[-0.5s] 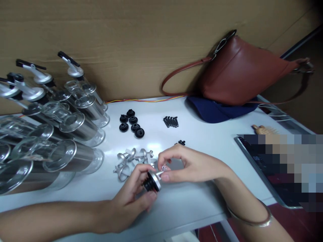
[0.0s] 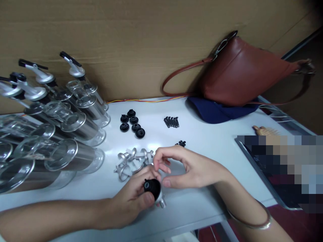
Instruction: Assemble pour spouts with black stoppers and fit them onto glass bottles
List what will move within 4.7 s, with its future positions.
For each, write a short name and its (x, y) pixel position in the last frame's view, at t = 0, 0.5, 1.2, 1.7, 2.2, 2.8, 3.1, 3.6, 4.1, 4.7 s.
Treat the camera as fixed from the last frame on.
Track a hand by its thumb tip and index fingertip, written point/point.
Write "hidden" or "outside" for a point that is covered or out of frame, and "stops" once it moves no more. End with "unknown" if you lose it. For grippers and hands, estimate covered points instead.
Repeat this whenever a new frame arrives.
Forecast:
silver pour spout: (159, 197) (153, 183) (153, 179) (154, 176) (155, 173) (155, 173) (156, 174) (152, 172) (160, 192) (156, 175)
black ribbed stopper: (152, 189) (156, 173) (158, 172) (160, 172) (159, 170) (158, 169) (158, 169) (157, 171) (171, 191) (160, 170)
left hand: (154, 192)/(160, 192) (165, 196)/(164, 179) (151, 167)/(149, 192) (150, 167)/(151, 189) (157, 178)/(153, 197) (159, 180)/(154, 199) (157, 179)/(151, 201) (145, 170)/(140, 195) (156, 174)/(138, 214) (165, 181)/(155, 195)
right hand: (159, 187)/(156, 175) (153, 180)/(155, 171) (152, 175)/(164, 177) (154, 167)/(168, 174) (153, 158)/(171, 166) (150, 159)/(170, 167) (151, 157)/(168, 173) (152, 158)/(169, 174) (173, 200)/(172, 192) (157, 157)/(171, 173)

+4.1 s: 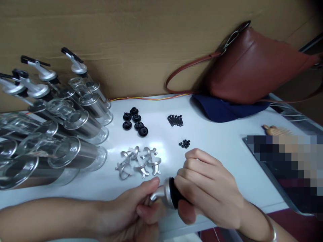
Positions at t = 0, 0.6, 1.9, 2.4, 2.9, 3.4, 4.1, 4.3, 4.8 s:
silver pour spout: (164, 193) (159, 175) (163, 214) (108, 203) (131, 192) (132, 189) hidden hidden hidden
black ribbed stopper: (176, 193) (163, 170) (177, 212) (191, 181) (150, 124) (150, 127) stops
pile of silver pour spouts: (138, 162) (138, 162) (138, 162) (138, 162) (138, 162) (138, 162) (140, 171) (140, 169) (140, 166)
left hand: (159, 175)/(141, 215) (169, 181)/(158, 195) (158, 219)/(147, 221) (103, 204)/(102, 222) (128, 200)/(124, 198) (129, 195)/(123, 176) (137, 202)/(138, 153) (137, 195)/(138, 152) (136, 191)/(133, 146)
right hand: (178, 203)/(176, 193) (160, 156)/(175, 173) (171, 207)/(175, 217) (186, 184)/(187, 187) (156, 125)/(145, 120) (160, 194)/(169, 160) (139, 189)/(148, 157) (142, 186)/(147, 157) (141, 189)/(156, 158)

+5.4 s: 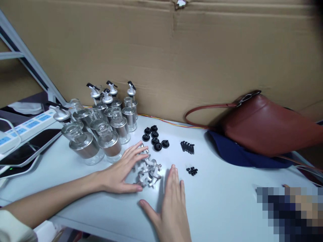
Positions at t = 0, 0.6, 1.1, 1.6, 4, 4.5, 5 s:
glass bottle with steel sleeve: (71, 131) (71, 131) (46, 147) hidden (66, 148) (72, 135) (73, 133)
silver pour spout: (62, 114) (62, 114) outside hidden (191, 201) stops
black spout lever: (58, 106) (58, 106) outside hidden (197, 191) stops
left hand: (142, 190)/(150, 156) (50, 103)/(17, 92) (25, 119)/(28, 120) unknown
right hand: (143, 195)/(171, 170) (148, 199)/(177, 177) (161, 197)/(188, 178) outside/(186, 231) (198, 194)/(195, 193) (199, 196)/(193, 190) (198, 198)/(193, 190)

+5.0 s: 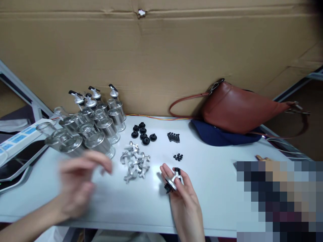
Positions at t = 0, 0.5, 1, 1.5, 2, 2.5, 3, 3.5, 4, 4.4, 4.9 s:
silver pour spout: (173, 182) (169, 186) (163, 191) (162, 189) (162, 190) (158, 180) (158, 178) (158, 173) (158, 177) (160, 179) (160, 185)
black spout lever: (177, 171) (168, 173) (165, 181) (174, 183) (182, 135) (187, 138) (181, 138) (179, 137) stops
tiny black spout cap: hidden hidden hidden (162, 176) (161, 176) (155, 168) (155, 168) (159, 164) (161, 166) (162, 171) (167, 149)
black ribbed stopper: (168, 188) (167, 195) (158, 203) (159, 201) (159, 202) hidden hidden hidden hidden hidden hidden
left hand: (86, 175)/(87, 158) (170, 189)/(174, 194) (165, 188)/(163, 200) (168, 188)/(164, 201) (166, 188)/(166, 200) (166, 190)/(164, 186) (165, 188)/(163, 183) (164, 178)/(162, 180) (164, 180)/(165, 183) (166, 185)/(166, 188) (167, 195)/(163, 193)
right hand: (177, 176)/(176, 172) (170, 176)/(164, 168) (164, 188)/(160, 170) (182, 176)/(171, 180) (186, 133)/(183, 134) (188, 133)/(187, 140) (190, 137)/(181, 135) (171, 137)/(170, 141) (159, 167)/(159, 174) (160, 169)/(167, 177) (168, 147)/(168, 152)

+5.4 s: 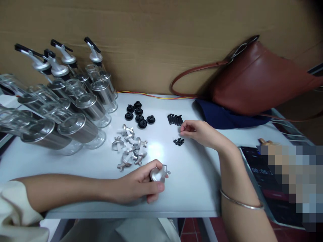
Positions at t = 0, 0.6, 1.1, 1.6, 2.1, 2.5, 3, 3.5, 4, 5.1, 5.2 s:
pile of silver pour spouts: (129, 147) (129, 147) (129, 147) (129, 147) (129, 147) (129, 147) (129, 147) (129, 147) (129, 147) (130, 158) (130, 158)
silver pour spout: (158, 175) (159, 172) (156, 165) (165, 148) (159, 139) (153, 136) (157, 139) (177, 113) (167, 113) (143, 142) (143, 142)
black ribbed stopper: hidden hidden (152, 173) (161, 156) (151, 140) (147, 135) (146, 137) (132, 112) (131, 124) hidden hidden
left hand: (167, 184)/(162, 180) (166, 184)/(164, 176) (165, 180)/(163, 166) (163, 155)/(154, 165) (153, 143)/(149, 139) (147, 133)/(137, 140) (149, 127)/(136, 142) (123, 114)/(127, 111) (126, 122)/(129, 123) (140, 134)/(135, 134) (138, 136)/(135, 135)
right hand: (179, 134)/(182, 134) (173, 128)/(175, 135) (161, 169)/(162, 162) (161, 146)/(167, 149) (159, 131)/(171, 148) (156, 135)/(159, 149) (161, 138)/(156, 136) (186, 113)/(178, 122) (171, 117)/(168, 118) (149, 144)/(145, 144) (147, 147)/(144, 145)

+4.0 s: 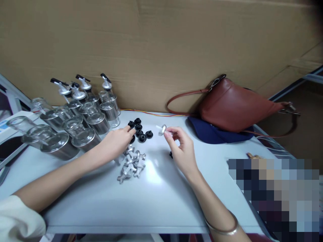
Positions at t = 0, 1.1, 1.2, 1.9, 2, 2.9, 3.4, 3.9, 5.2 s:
pile of silver pour spouts: (131, 165) (132, 168) (132, 168) (134, 166) (133, 167) (134, 171) (133, 169) (132, 173) (132, 173)
silver pour spout: (163, 130) (143, 154) (142, 155) hidden hidden hidden hidden hidden hidden
steel-sleeved glass bottle with pour spout: (90, 111) (90, 111) (90, 111) (90, 111) (90, 111) (90, 111) (90, 111) (90, 111) (49, 63)
left hand: (128, 137)/(131, 137) (140, 147)/(135, 148) (139, 149)/(135, 148) (127, 185)/(137, 155) (122, 185)/(137, 152) (122, 187)/(138, 154) (117, 177)/(133, 150) (52, 131)/(66, 121) (69, 132)/(69, 125)
right hand: (165, 133)/(164, 133) (148, 157)/(144, 157) (146, 159)/(143, 158) (143, 173)/(141, 158) (143, 174)/(143, 157) (145, 174)/(145, 161) (143, 175)/(147, 159) (115, 114)/(113, 113) unknown

